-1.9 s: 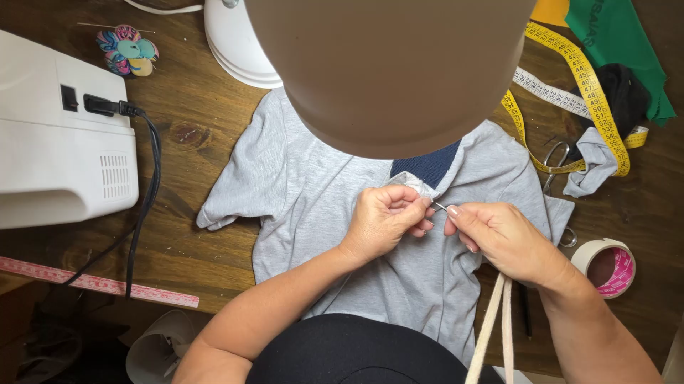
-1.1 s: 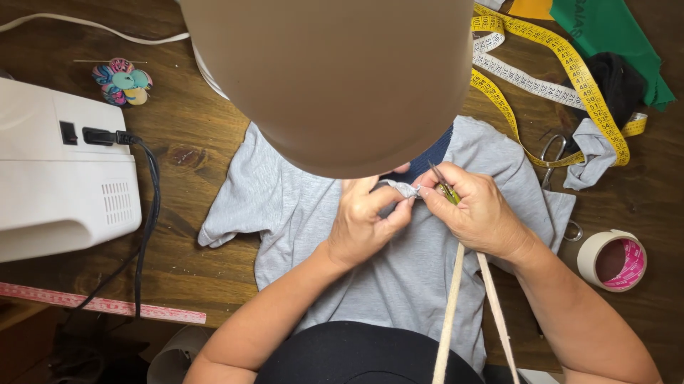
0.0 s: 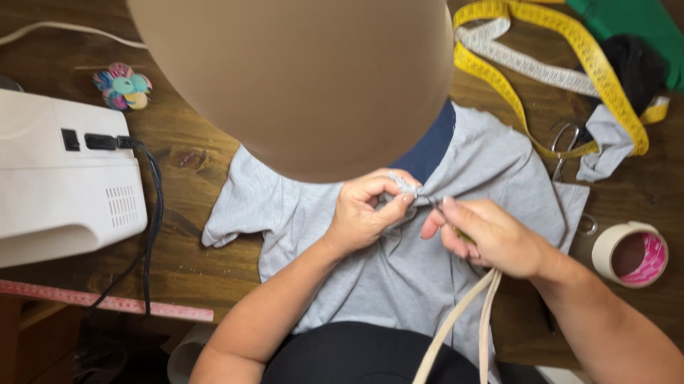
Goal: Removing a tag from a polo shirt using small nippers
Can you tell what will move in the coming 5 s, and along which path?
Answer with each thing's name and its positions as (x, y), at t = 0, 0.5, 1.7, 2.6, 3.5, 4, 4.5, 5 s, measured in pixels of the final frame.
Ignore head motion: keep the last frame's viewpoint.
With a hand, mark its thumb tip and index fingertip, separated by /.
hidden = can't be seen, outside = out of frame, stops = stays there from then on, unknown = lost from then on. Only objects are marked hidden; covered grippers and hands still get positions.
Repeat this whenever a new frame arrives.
small yellow-green thread nippers on a cord: (457, 228) (441, 216) (442, 212) (442, 213) (449, 186) (449, 178) (467, 226) (445, 214)
right hand: (444, 194)/(428, 241) (429, 199)/(427, 238) (427, 198)/(428, 237) (425, 200)/(427, 238) (423, 197)/(421, 196) (419, 187)/(420, 189) (460, 202)/(435, 239) (434, 200)/(435, 243)

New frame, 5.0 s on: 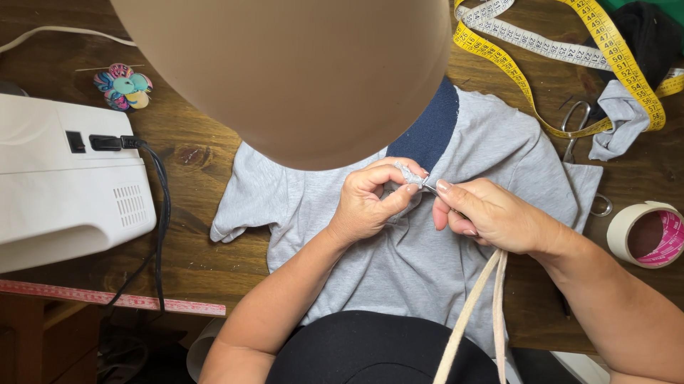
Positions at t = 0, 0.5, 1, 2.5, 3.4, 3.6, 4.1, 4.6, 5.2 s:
small yellow-green thread nippers on a cord: (452, 203) (453, 206) (450, 201) (432, 275) stops
left hand: (420, 186)/(412, 192) (422, 187)/(412, 193) (422, 186)/(411, 192) (395, 169)/(396, 135) (412, 269)/(405, 221) (409, 265)/(402, 224) (402, 293)/(401, 243) (400, 294)/(400, 245) (387, 230)/(370, 182)
right hand: (440, 186)/(442, 230) (440, 189)/(445, 234) (435, 184)/(442, 228) (452, 176)/(451, 158) (435, 90)/(443, 84) (429, 111)/(428, 111) (409, 156)/(408, 143) (421, 177)/(419, 168) (405, 163)/(401, 155)

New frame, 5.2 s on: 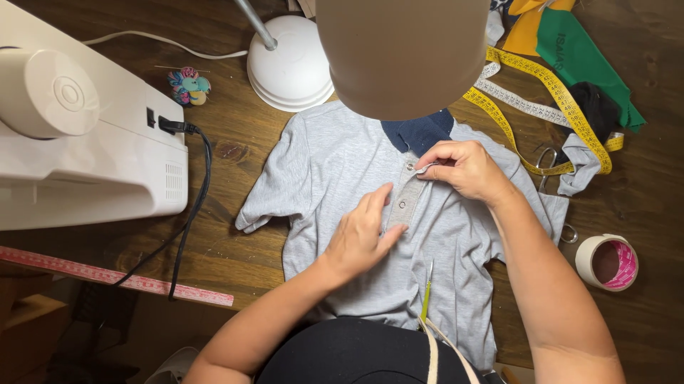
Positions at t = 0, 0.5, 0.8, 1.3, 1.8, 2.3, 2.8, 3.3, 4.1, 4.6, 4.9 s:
small yellow-green thread nippers on a cord: (427, 292) (427, 292) (427, 292) (427, 292) (427, 292) (427, 292) (427, 292) (427, 292) (427, 292) (460, 322) (467, 234)
left hand: (401, 227)/(390, 185) (400, 231)/(400, 207) (401, 229)/(405, 202) (398, 229)/(402, 202) (400, 231)/(402, 202) (383, 202)/(394, 194) (428, 159)/(420, 157) (426, 162)/(427, 155) (415, 175)/(427, 152) (425, 169)/(432, 162) (421, 169)/(430, 160)
right hand: (417, 175)/(415, 168) (415, 169)/(414, 160) (414, 167)/(412, 159) (414, 165)/(414, 157) (413, 165)/(413, 157) (404, 223)/(406, 213) (397, 247)/(408, 227) (397, 247)/(407, 233) (419, 252)/(423, 250) (455, 333)/(455, 297) (461, 217)/(443, 210)

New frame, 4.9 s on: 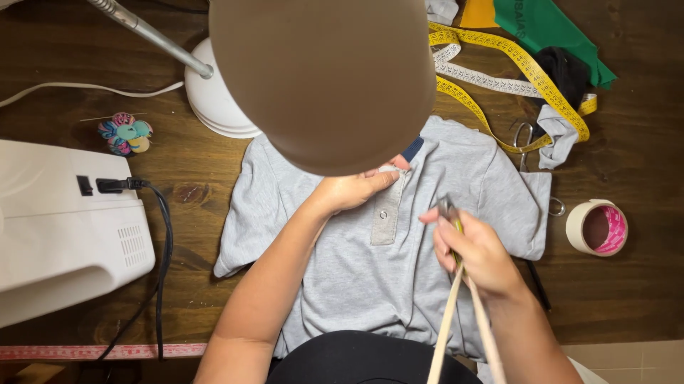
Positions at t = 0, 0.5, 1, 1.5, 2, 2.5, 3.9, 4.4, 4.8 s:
gray polo shirt with navy collar: (379, 241) (381, 237) (387, 228) stops
small yellow-green thread nippers on a cord: (455, 226) (429, 167) (440, 171) (438, 180) (433, 182) (436, 178) (437, 194) (439, 180) (475, 208)
left hand: (395, 176)/(403, 164) (396, 170)/(391, 158) (407, 183)/(400, 173) (402, 187)/(394, 180) (399, 195)/(391, 182) (411, 190)/(411, 178) (400, 195)/(404, 191) (407, 185)/(410, 184) (409, 186)/(413, 184)
right hand: (445, 222)/(426, 216) (413, 182)/(407, 183) (416, 176)/(408, 169) (413, 190)/(408, 182) (418, 198)/(409, 195) (417, 190)/(410, 188) (412, 187)/(409, 182) (419, 181)/(417, 182) (471, 177)/(436, 207)

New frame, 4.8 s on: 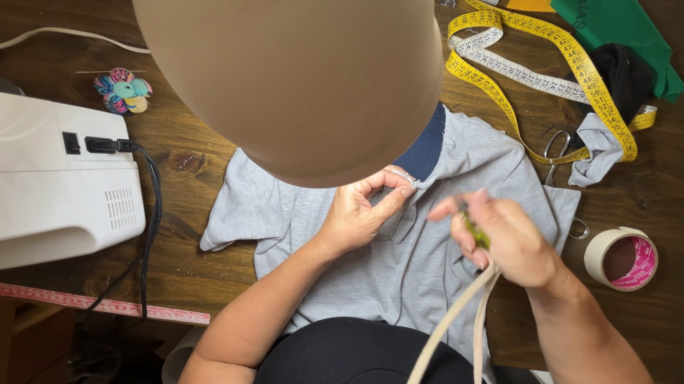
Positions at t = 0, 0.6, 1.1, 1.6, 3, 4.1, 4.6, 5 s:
small yellow-green thread nippers on a cord: (473, 228) (442, 210) (438, 210) (437, 211) (432, 218) (447, 188) (464, 226) (446, 230)
left hand: (407, 189)/(413, 188) (411, 187)/(414, 190) (410, 183)/(415, 185) (410, 185)/(413, 186) (404, 190)/(407, 189) (410, 199)/(412, 201) stops
right hand: (477, 191)/(434, 217) (435, 190)/(429, 232) (433, 189)/(429, 232) (431, 188)/(428, 231) (422, 190)/(421, 230) (420, 198)/(437, 204) (458, 196)/(429, 232) (438, 205)/(420, 243)

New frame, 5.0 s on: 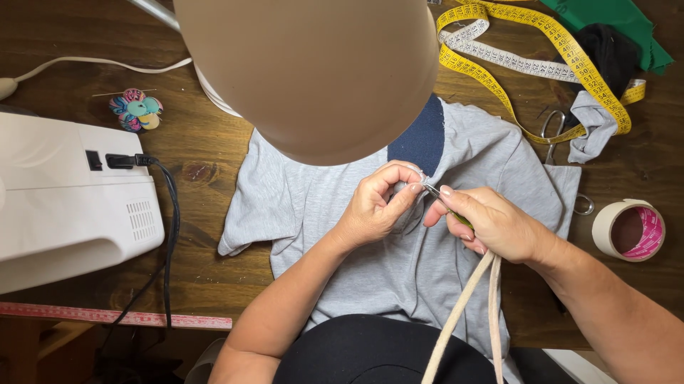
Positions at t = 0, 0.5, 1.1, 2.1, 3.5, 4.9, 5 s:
small yellow-green thread nippers on a cord: (453, 211) (454, 206) (455, 206) (452, 207) (446, 179) (464, 197) (476, 181)
left hand: (418, 185)/(420, 188) (417, 186)/(419, 189) (419, 187)/(421, 189) (420, 187)/(423, 188) (413, 186)/(414, 186) (424, 198)/(421, 181) (428, 199)/(427, 181)
right hand: (443, 188)/(430, 227) (443, 188)/(436, 229) (445, 192)/(443, 232) (442, 190)/(441, 230) (429, 186)/(428, 190) (430, 187)/(447, 197) (441, 184)/(453, 186)

